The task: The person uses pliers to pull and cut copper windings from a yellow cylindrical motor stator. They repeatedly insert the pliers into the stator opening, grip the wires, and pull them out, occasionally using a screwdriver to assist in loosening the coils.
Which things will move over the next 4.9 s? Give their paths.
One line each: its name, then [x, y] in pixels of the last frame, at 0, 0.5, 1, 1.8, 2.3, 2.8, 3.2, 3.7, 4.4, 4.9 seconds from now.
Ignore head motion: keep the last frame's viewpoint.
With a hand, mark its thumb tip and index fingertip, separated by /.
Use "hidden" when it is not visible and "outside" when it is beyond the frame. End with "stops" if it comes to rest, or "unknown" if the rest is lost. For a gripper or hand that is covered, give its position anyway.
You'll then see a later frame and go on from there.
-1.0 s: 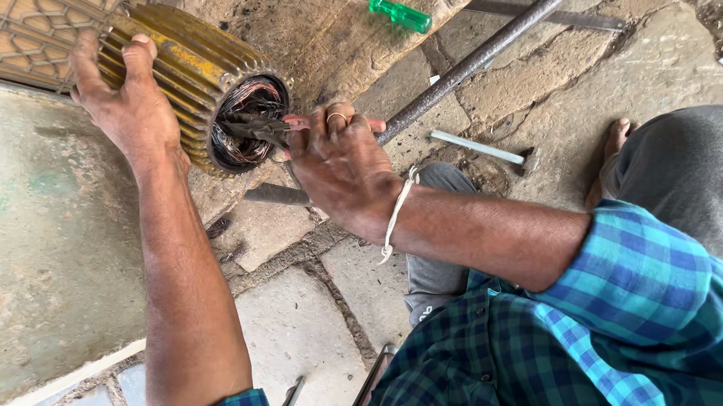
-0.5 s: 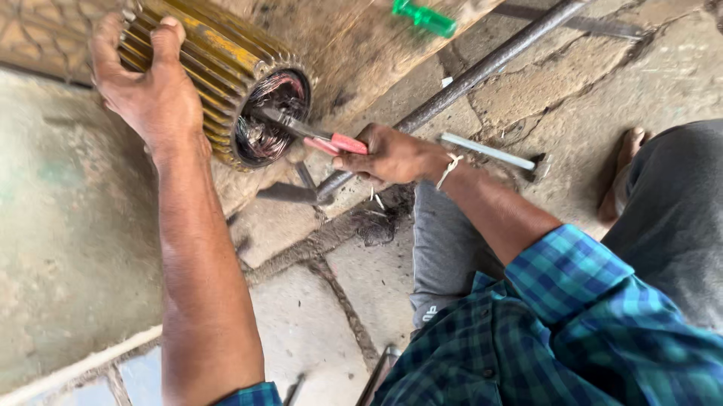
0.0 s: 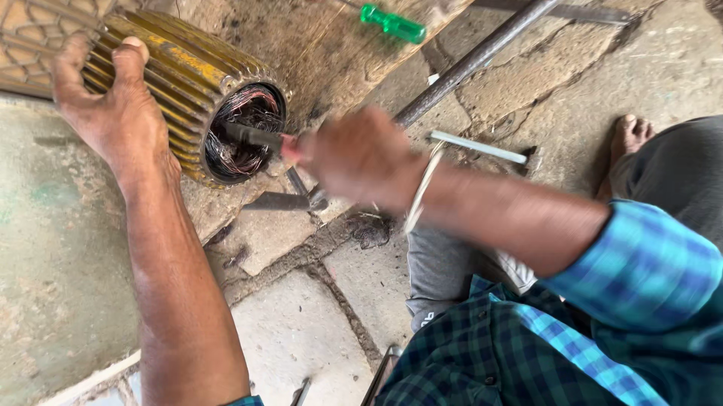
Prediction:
yellow finned motor stator: [192, 97] [189, 101] [180, 107] [188, 110] [206, 95] [141, 135] stops
red-handled pliers: [277, 142] [292, 162] [271, 146] [340, 210] [511, 219] [482, 239] [479, 237] [481, 240] [423, 165] [361, 155]
tangled clump of copper wire: hidden hidden hidden [294, 170] [419, 212] [373, 248] [369, 249] [370, 246] [310, 272] [310, 272]
thin copper wire strand: hidden hidden hidden hidden hidden hidden hidden [328, 168] [309, 166] [312, 164]
left hand: [130, 58]/[88, 41] [126, 62]/[90, 55] [126, 70]/[90, 61] [132, 57]/[97, 57] [154, 33]/[92, 59] [292, 166]/[223, 181] [279, 156]/[195, 160] [362, 170]/[344, 148] [326, 189]/[317, 170] [328, 192]/[326, 182]
right hand: [325, 169]/[326, 154] [324, 187]/[340, 203] [312, 176]/[298, 153] [343, 244]/[339, 242] [517, 239]/[523, 225] [494, 256]/[518, 252] [490, 260]/[516, 255] [487, 262]/[501, 252] [454, 195]/[441, 183] [380, 178]/[388, 165]

